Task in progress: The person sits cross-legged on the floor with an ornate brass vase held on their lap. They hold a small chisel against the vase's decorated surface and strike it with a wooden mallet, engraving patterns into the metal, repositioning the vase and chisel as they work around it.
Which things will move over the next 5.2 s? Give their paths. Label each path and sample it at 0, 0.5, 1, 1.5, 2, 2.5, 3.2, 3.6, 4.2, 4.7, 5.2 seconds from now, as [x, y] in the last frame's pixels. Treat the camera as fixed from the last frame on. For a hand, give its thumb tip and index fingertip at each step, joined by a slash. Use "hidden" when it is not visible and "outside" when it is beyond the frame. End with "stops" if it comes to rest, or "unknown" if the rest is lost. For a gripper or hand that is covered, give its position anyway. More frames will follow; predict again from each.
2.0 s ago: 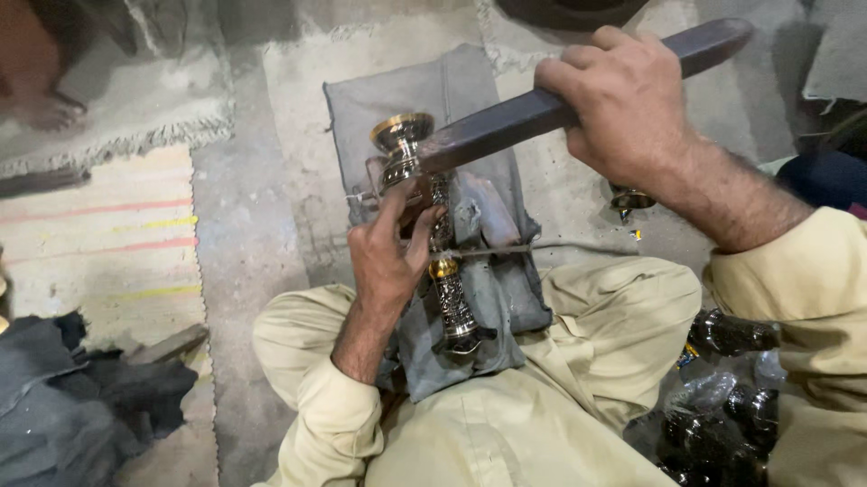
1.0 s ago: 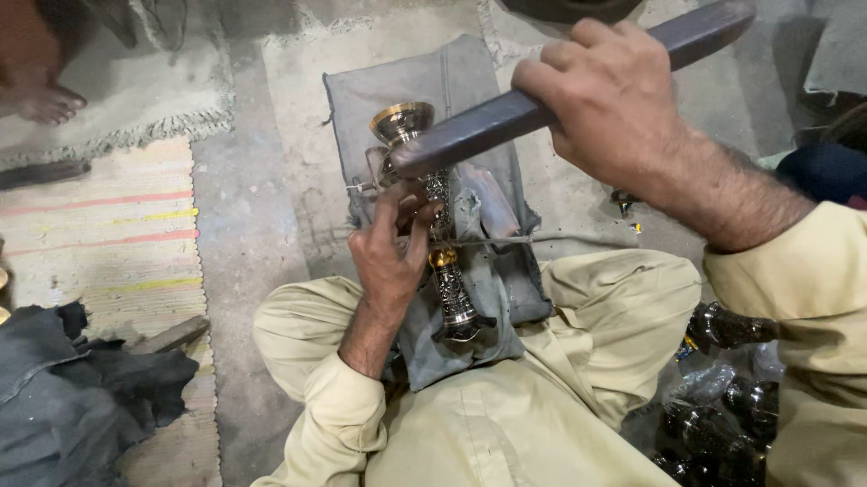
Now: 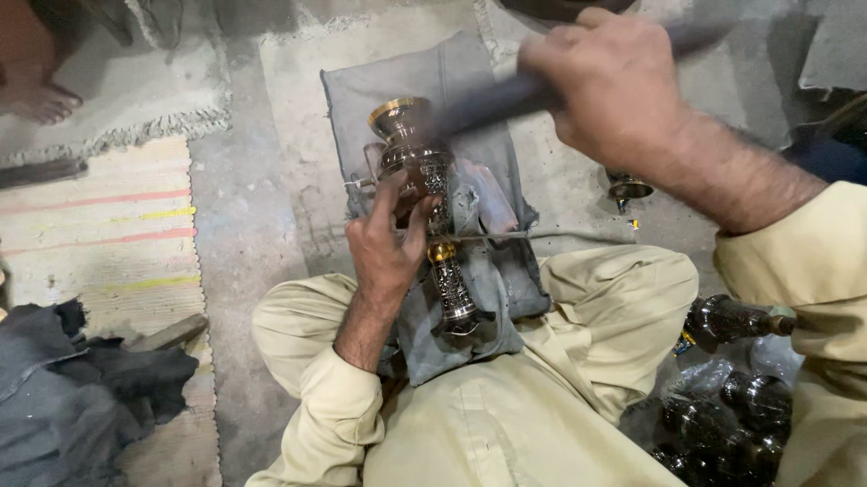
dark wooden mallet stick: [569, 81] [579, 84] [585, 115] [548, 159] [568, 125] [570, 85] [598, 87] [587, 98] [617, 124] [610, 131] [569, 201]
small brown chisel: [408, 193] [405, 192] [380, 191] [412, 179] [408, 179] [416, 182] [419, 182] [425, 180] [428, 187] [438, 188] [390, 175]
left hand: [423, 198]/[404, 171] [426, 201]/[405, 174] [407, 193]/[393, 164] [423, 202]/[415, 167] [423, 197]/[412, 160] [428, 199]/[420, 161] [430, 204]/[422, 168] [430, 201]/[429, 165] [434, 204]/[434, 169] [435, 202]/[444, 172] [414, 189]/[401, 157]
right hand: [557, 95]/[538, 64] [563, 89]/[546, 70] [577, 136]/[560, 104] [541, 185]/[554, 152] [572, 142]/[546, 99] [590, 128]/[573, 96] [590, 115]/[592, 88] [606, 127]/[587, 93] [609, 136]/[591, 111] [615, 146]/[607, 115] [554, 237]/[556, 211]

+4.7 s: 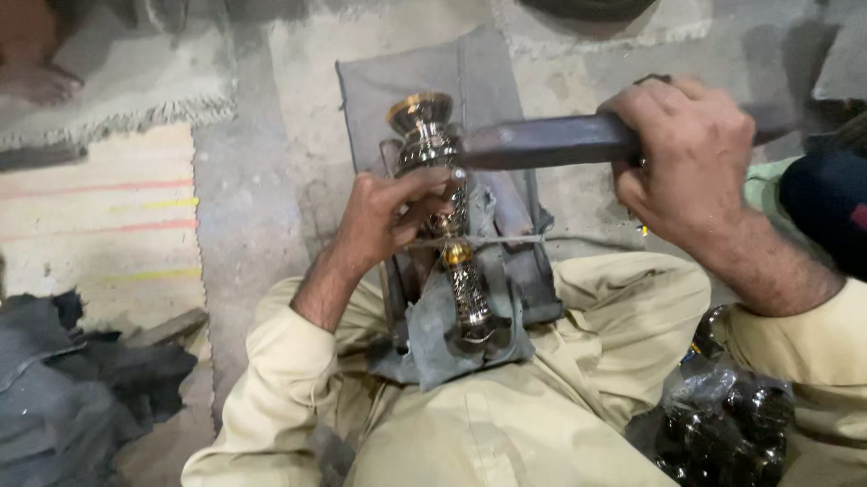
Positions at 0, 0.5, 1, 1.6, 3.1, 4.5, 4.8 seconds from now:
dark wooden mallet stick: [623, 137] [574, 205] [560, 197] [580, 135] [578, 157] [601, 176] [627, 119]
small brown chisel: [444, 187] [396, 172] [463, 166] [454, 165] [460, 165] [471, 176] [459, 160]
left hand: [441, 201]/[451, 171] [420, 187]/[408, 154] [462, 194]/[462, 154] [452, 193]/[447, 158] [454, 190]/[455, 156] [458, 195]/[468, 162] [459, 188]/[459, 147]
right hand: [627, 151]/[621, 120] [558, 240]/[561, 214] [546, 223]/[561, 203] [578, 159]/[581, 120] [571, 161]/[578, 140] [601, 182]/[604, 156] [605, 149]/[616, 127]

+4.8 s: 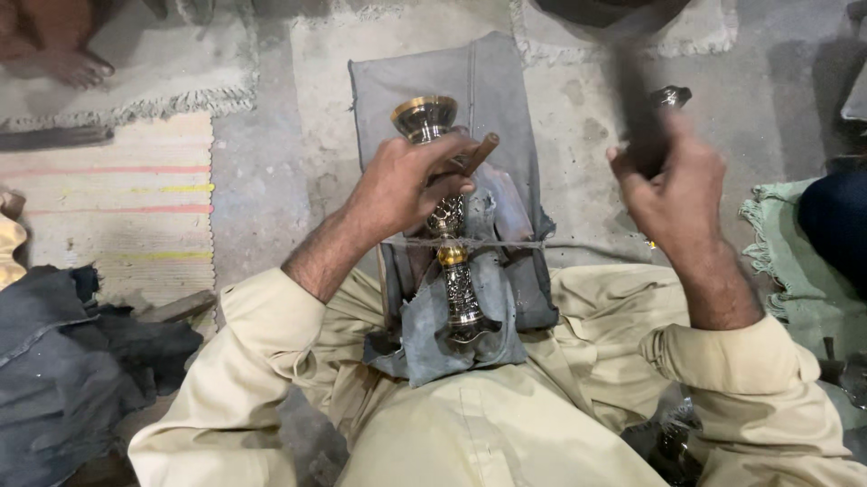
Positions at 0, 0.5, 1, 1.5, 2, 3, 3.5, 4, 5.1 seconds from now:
dark wooden mallet stick: [645, 129] [617, 153] [626, 145] [644, 135] [639, 147] [627, 148] [628, 151] [631, 149] [627, 169]
small brown chisel: [471, 161] [477, 160] [478, 167] [479, 168] [479, 174] [464, 171] [462, 174] [457, 180] [433, 172]
left hand: [469, 188]/[472, 147] [473, 187]/[480, 151] [470, 188]/[479, 153] [472, 187]/[482, 154] [464, 195]/[479, 160] [457, 189]/[464, 157] [456, 193]/[466, 162] [448, 197]/[465, 163] [446, 185]/[450, 151]
right hand: [620, 157]/[633, 136] [622, 161]/[624, 128] [628, 163]/[636, 148] [620, 169]/[629, 142] [620, 179]/[632, 149] [625, 149]/[620, 129] [629, 155]/[624, 129] [632, 152]/[634, 124] [628, 191]/[633, 153]

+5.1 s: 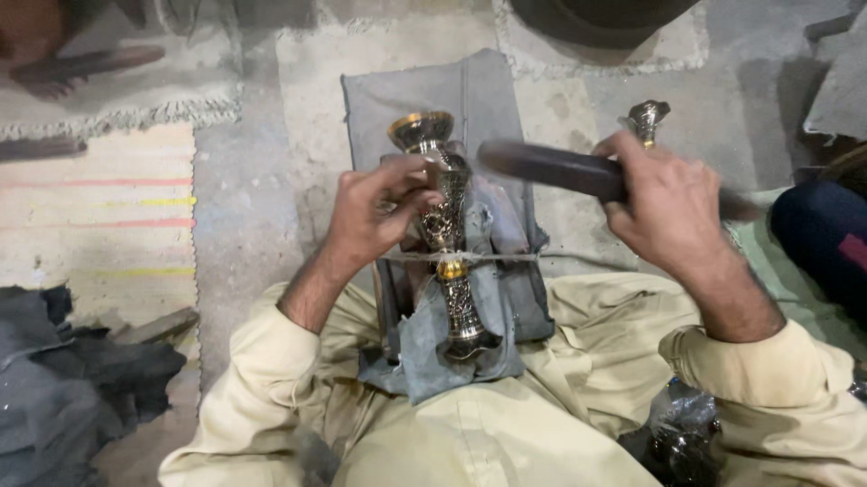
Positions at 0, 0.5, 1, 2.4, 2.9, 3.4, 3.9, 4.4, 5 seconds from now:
dark wooden mallet stick: [610, 179] [573, 287] [526, 292] [535, 115] [532, 105] [540, 105] [536, 96] [545, 122] [561, 203]
small brown chisel: [421, 183] [516, 324] hidden [404, 179] [409, 178] [410, 176] [407, 177] [365, 178] [420, 174]
left hand: [435, 195]/[439, 162] [520, 346]/[519, 315] [519, 336]/[547, 296] [420, 190]/[406, 162] [426, 192]/[406, 160] [425, 187]/[413, 158] [424, 194]/[406, 157] [386, 189]/[363, 162] [436, 193]/[421, 154]
right hand: [611, 200]/[615, 163] [541, 313]/[552, 287] [505, 320]/[512, 294] [525, 126]/[495, 83] [528, 117]/[495, 88] [528, 123]/[502, 91] [532, 105]/[505, 84] [539, 154]/[553, 119] [542, 232]/[542, 204]

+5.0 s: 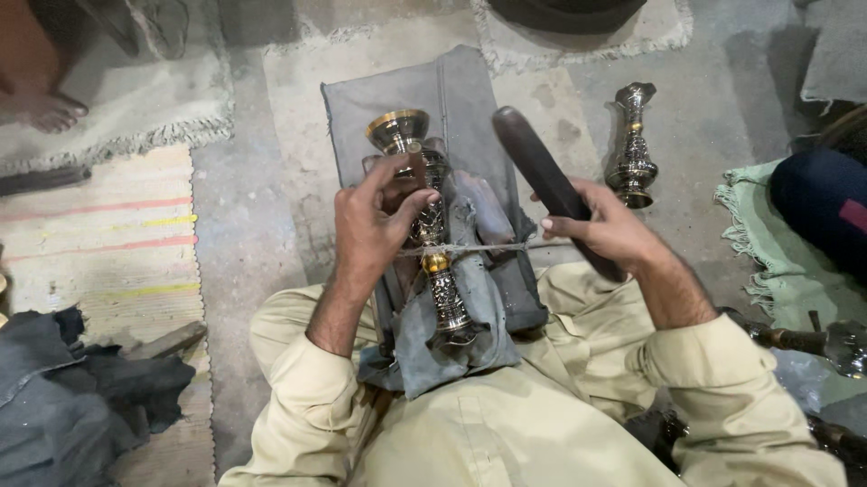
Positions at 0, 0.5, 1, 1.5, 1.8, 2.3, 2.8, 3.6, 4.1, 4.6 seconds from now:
dark wooden mallet stick: [558, 193] [530, 98] [542, 102] [541, 76] [573, 42] [538, 95] [540, 103] [566, 102] [567, 94] [553, 170]
small brown chisel: [413, 176] [412, 176] [416, 175] [421, 174] [420, 174] [420, 186] [418, 184] [423, 182] [415, 176] [383, 164]
left hand: [431, 193]/[413, 156] [427, 191]/[412, 156] [431, 185]/[416, 155] [438, 189]/[420, 154] [437, 192]/[416, 158] [436, 202]/[419, 168] [434, 203]/[418, 167] [439, 200]/[420, 167] [435, 196]/[414, 157] [399, 181]/[385, 148]
right hand: [542, 224]/[539, 196] [553, 114]/[540, 92] [549, 110]/[538, 88] [537, 100]/[542, 57] [542, 87]/[555, 52] [545, 118]/[551, 89] [559, 118]/[551, 95] [553, 111]/[550, 85] [582, 98]/[572, 77] [543, 218]/[543, 200]

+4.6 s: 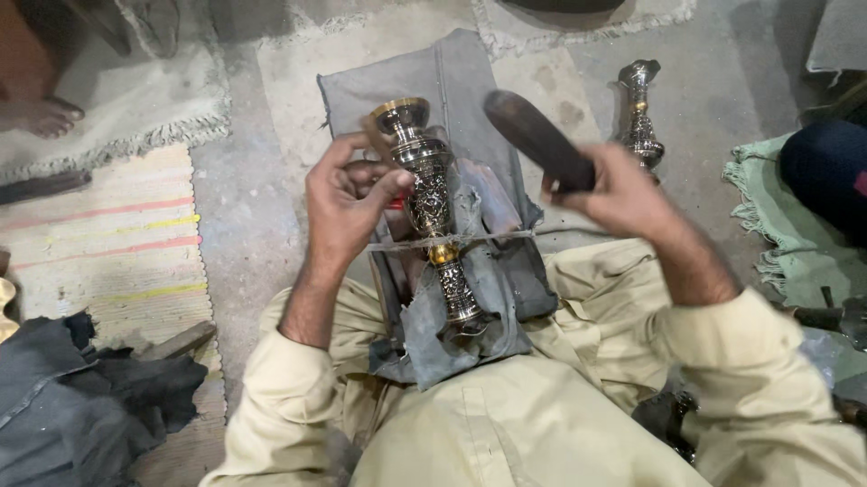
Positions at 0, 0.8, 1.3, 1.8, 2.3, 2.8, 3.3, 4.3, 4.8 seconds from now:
dark wooden mallet stick: [555, 154] [592, 164] [590, 171] [646, 144] [614, 186] [680, 161] [563, 206] [569, 183] [615, 164]
small brown chisel: [383, 156] [453, 183] [461, 184] [464, 189] [460, 194] [474, 189] [477, 175] stops
left hand: [400, 172]/[385, 139] [446, 204]/[454, 167] [452, 204]/[466, 168] [450, 207]/[470, 173] [451, 207]/[475, 175] [461, 200]/[478, 174] [463, 199]/[476, 163] [465, 203]/[474, 166] [461, 210]/[473, 168]
right hand: [547, 204]/[547, 186] [591, 182]/[595, 154] [594, 184]/[596, 160] [603, 177]/[610, 158] [612, 188]/[617, 161] [610, 190]/[620, 176] [550, 239]/[560, 223] [566, 201]/[577, 182] [572, 198]/[587, 168]

